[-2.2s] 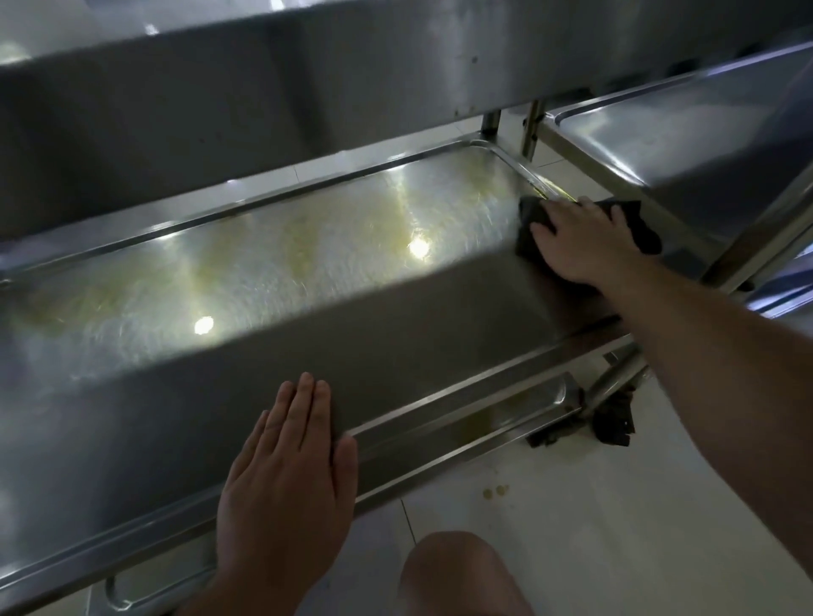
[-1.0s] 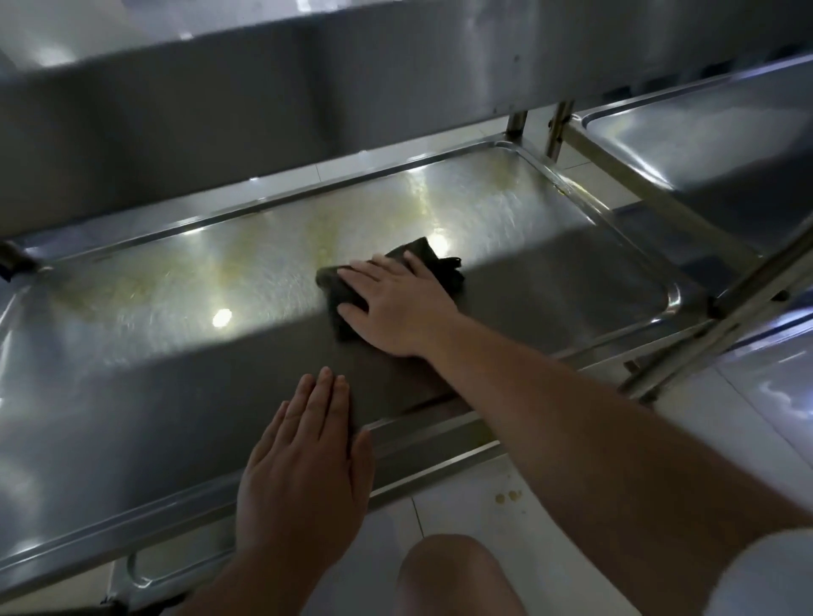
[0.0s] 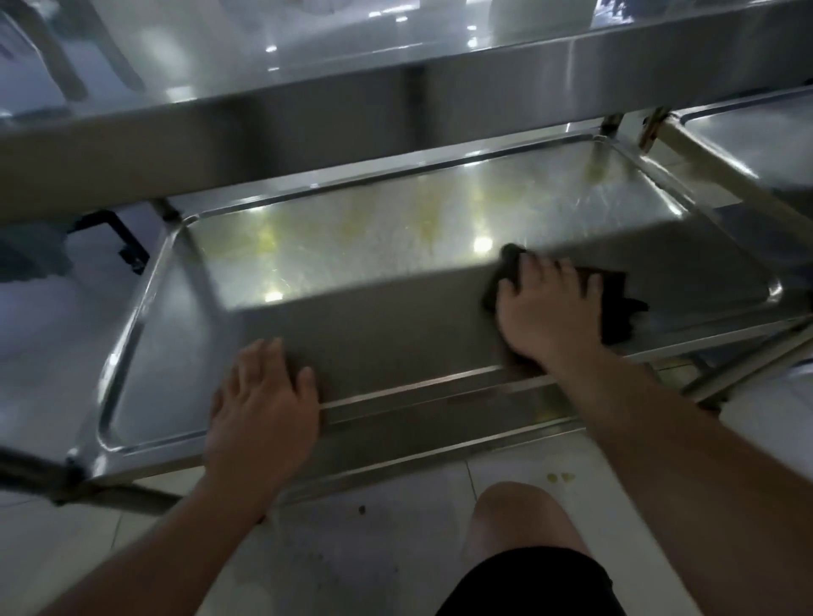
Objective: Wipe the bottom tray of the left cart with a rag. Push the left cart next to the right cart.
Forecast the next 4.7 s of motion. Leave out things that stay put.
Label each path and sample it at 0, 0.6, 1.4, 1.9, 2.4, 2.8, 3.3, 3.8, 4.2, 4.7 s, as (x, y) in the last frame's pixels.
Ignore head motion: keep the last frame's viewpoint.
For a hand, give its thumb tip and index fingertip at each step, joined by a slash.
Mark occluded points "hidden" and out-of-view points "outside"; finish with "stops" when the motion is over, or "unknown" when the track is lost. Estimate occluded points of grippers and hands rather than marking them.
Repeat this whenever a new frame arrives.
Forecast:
black rag: (563, 298) (621, 261) (504, 272) (314, 303) (251, 322) (485, 318) (291, 378) (288, 418) outside hidden
left hand: (306, 372)/(277, 346) (294, 382)/(268, 354) (287, 373)/(256, 336) (159, 398)/(129, 375) (145, 410)/(119, 379) (163, 404)/(129, 382) (159, 405)/(132, 378) (177, 400)/(145, 372) outside unknown
right hand: (508, 279)/(530, 256) (569, 236)/(591, 228) (451, 258)/(481, 240) (274, 319)/(282, 287) (196, 338)/(213, 303) (433, 314)/(452, 287) (220, 429)/(251, 357) (301, 452)/(239, 414) outside unknown

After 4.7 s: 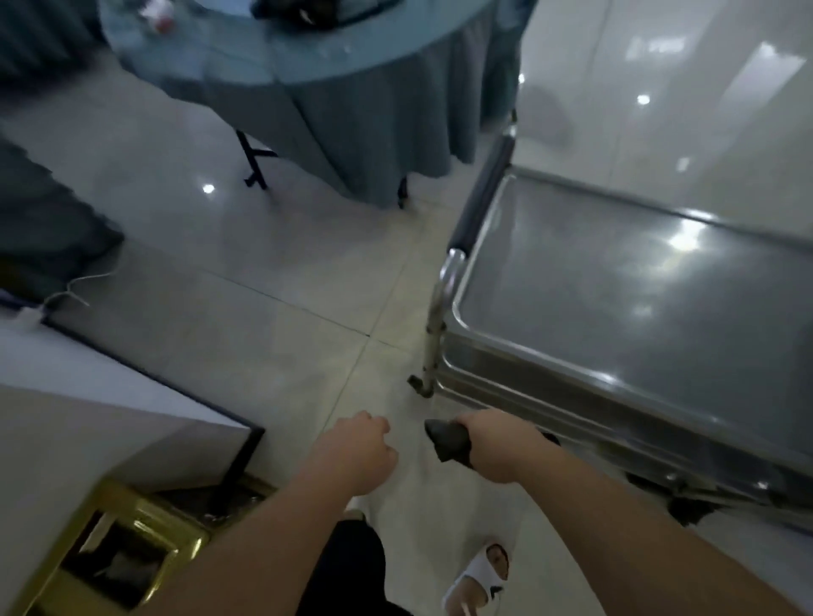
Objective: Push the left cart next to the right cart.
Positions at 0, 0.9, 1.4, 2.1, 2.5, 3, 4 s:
black rag: (467, 442) (332, 132) (384, 3) outside outside (755, 30) outside
left hand: (390, 442)/(385, 422) (256, 129)/(263, 128) outside outside outside outside outside
right hand: (465, 451)/(454, 441) (334, 134)/(330, 134) (389, 7)/(380, 4) outside outside (752, 32)/(754, 31) outside

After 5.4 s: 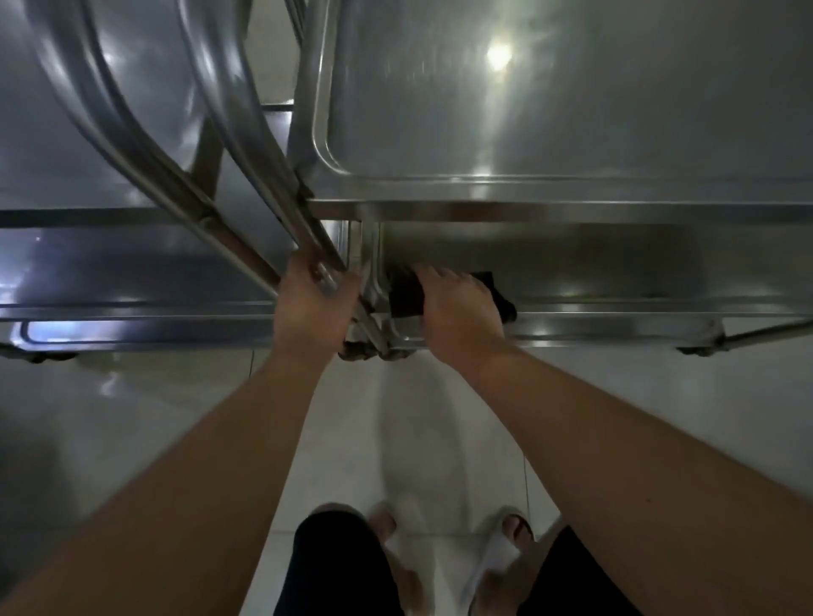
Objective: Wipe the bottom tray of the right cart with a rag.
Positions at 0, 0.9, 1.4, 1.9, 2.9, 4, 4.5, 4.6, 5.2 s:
black rag: (447, 295) (563, 257) (517, 235) (409, 264) (433, 222) (458, 297) (560, 296) (598, 297) (808, 302)
left hand: (355, 269)/(330, 261) (354, 258)/(354, 285) (357, 259)/(359, 282) (354, 257)/(353, 282) (359, 259)/(361, 284) (358, 256)/(355, 269) (514, 327)/(501, 300) (540, 322)/(529, 296) (641, 322)/(627, 285)
right hand: (432, 313)/(418, 272) (529, 243)/(545, 223) (487, 233)/(491, 207) (399, 286)/(378, 264) (406, 230)/(400, 205) (427, 319)/(423, 289) (532, 314)/(526, 285) (568, 314)/(561, 287) (779, 303)/(770, 281)

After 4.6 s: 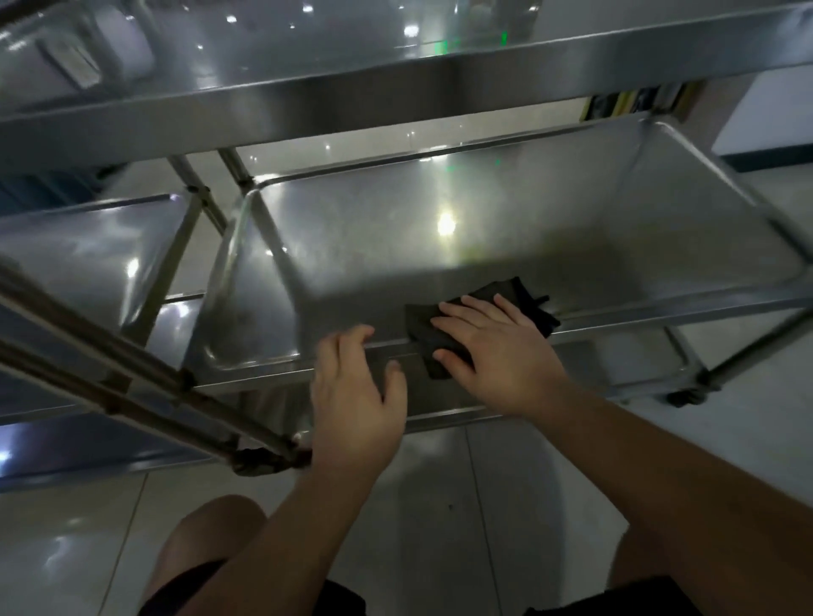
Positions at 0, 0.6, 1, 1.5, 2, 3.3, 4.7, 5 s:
black rag: (479, 326) (754, 294) (778, 270) (740, 234) (755, 211) (774, 259) (603, 248) (489, 290)
left hand: (391, 364)/(372, 331) (541, 350)/(515, 308) (576, 366)/(553, 309) (578, 372)/(552, 312) (574, 376)/(551, 313) (575, 376)/(550, 314) (584, 348)/(554, 300) (391, 319)/(372, 307)
right hand: (440, 352)/(436, 323) (716, 300)/(700, 281) (732, 264)/(729, 246) (694, 224)/(692, 208) (712, 203)/(716, 187) (730, 250)/(735, 234) (562, 250)/(563, 227) (468, 305)/(449, 278)

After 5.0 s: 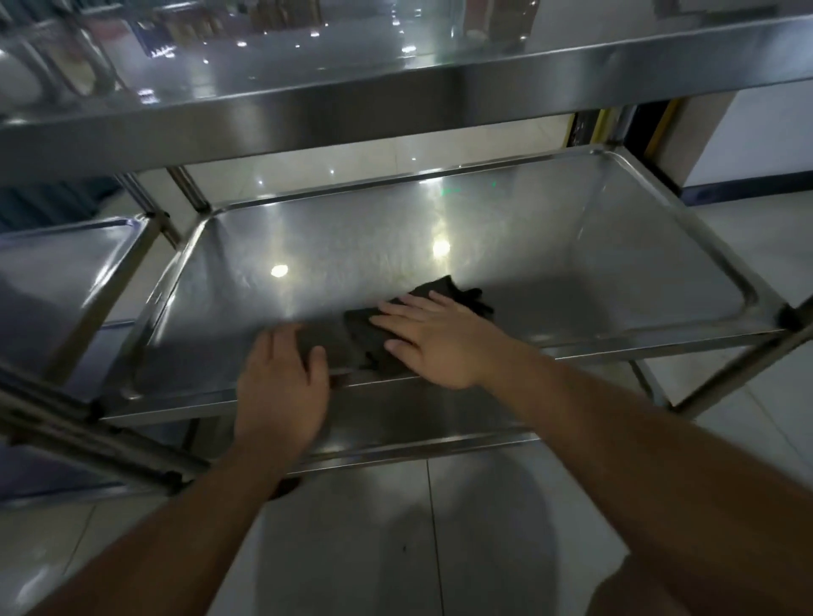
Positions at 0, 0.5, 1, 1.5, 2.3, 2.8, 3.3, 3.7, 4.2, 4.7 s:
black rag: (415, 323) (551, 239) (562, 243) (364, 318) (394, 321) (261, 293) (301, 388) (293, 517) (286, 408) (267, 424)
left hand: (313, 351)/(297, 338) (295, 345)/(267, 325) (293, 351)/(268, 329) (291, 348)/(271, 325) (197, 357)/(188, 345) (187, 361)/(192, 361) (190, 354)/(197, 348) (210, 495)/(218, 485) (215, 502)/(204, 504) (219, 450)/(211, 459)
right hand: (389, 338)/(378, 309) (513, 235)/(523, 241) (520, 231)/(531, 227) (331, 330)/(328, 301) (354, 321)/(367, 299) (220, 305)/(226, 283) (314, 420)/(263, 381) (303, 521)/(273, 497) (286, 407)/(280, 385) (233, 430)/(233, 410)

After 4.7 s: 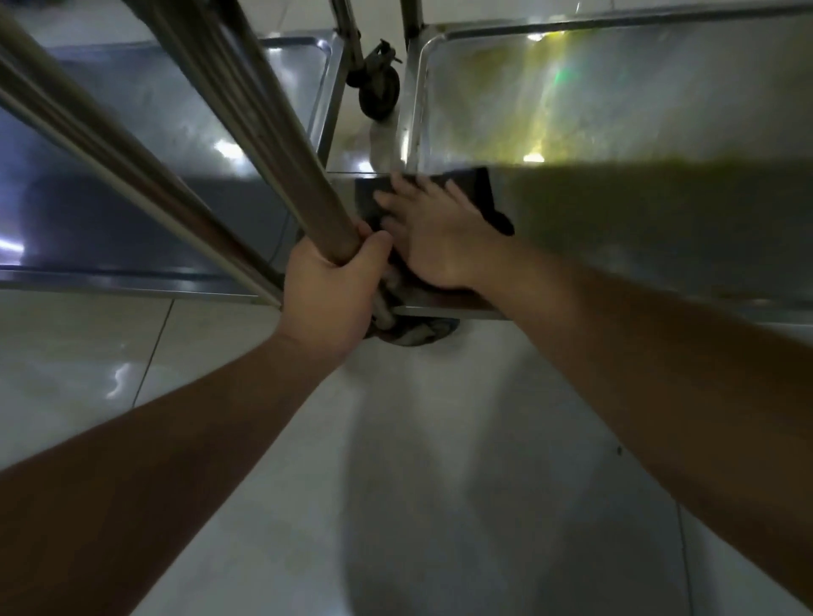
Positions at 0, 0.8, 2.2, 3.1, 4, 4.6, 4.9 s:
black rag: (438, 222) (486, 256) (439, 213) (673, 287) outside outside outside
left hand: (380, 240)/(376, 251) (374, 249)/(374, 254) (380, 251)/(367, 252) (459, 340)/(443, 349) outside outside outside
right hand: (386, 219)/(376, 190) (464, 286)/(443, 248) (403, 233)/(393, 192) (632, 331)/(606, 276) outside outside outside

